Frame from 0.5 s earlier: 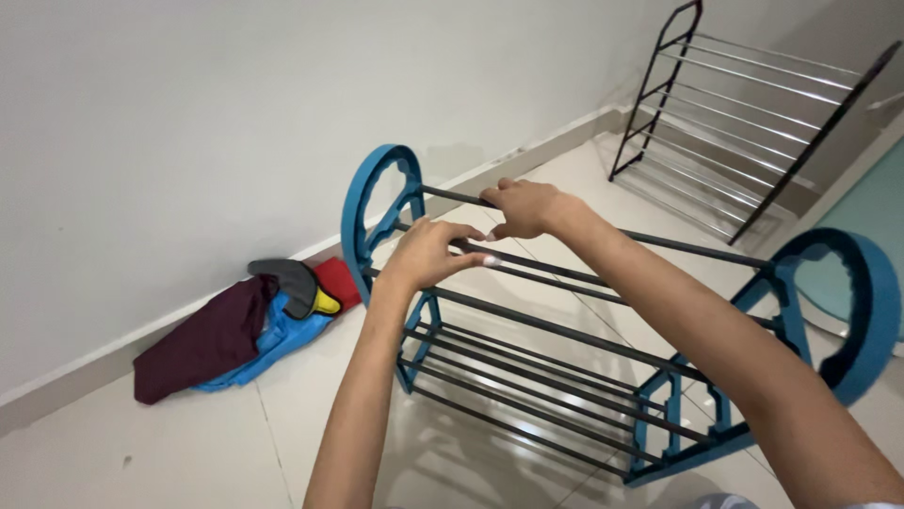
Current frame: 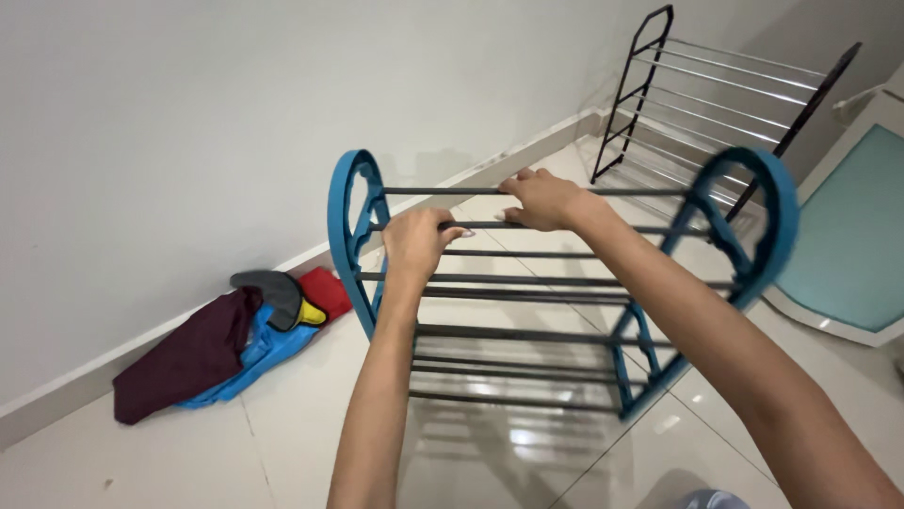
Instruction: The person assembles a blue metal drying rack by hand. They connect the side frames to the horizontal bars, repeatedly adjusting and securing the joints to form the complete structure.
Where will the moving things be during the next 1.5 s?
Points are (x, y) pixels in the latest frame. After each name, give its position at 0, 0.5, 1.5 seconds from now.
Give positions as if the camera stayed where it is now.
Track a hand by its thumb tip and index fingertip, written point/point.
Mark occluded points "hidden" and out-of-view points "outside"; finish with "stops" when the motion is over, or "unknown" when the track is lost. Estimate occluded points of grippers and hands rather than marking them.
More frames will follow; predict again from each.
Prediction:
blue rack with dark horizontal bars: (530, 290) (519, 264) (521, 253)
left hand: (470, 234)/(452, 228) (486, 210)/(479, 201) (499, 246)/(494, 232)
right hand: (506, 219)/(501, 190) (525, 226)/(527, 196) (628, 230)/(633, 211)

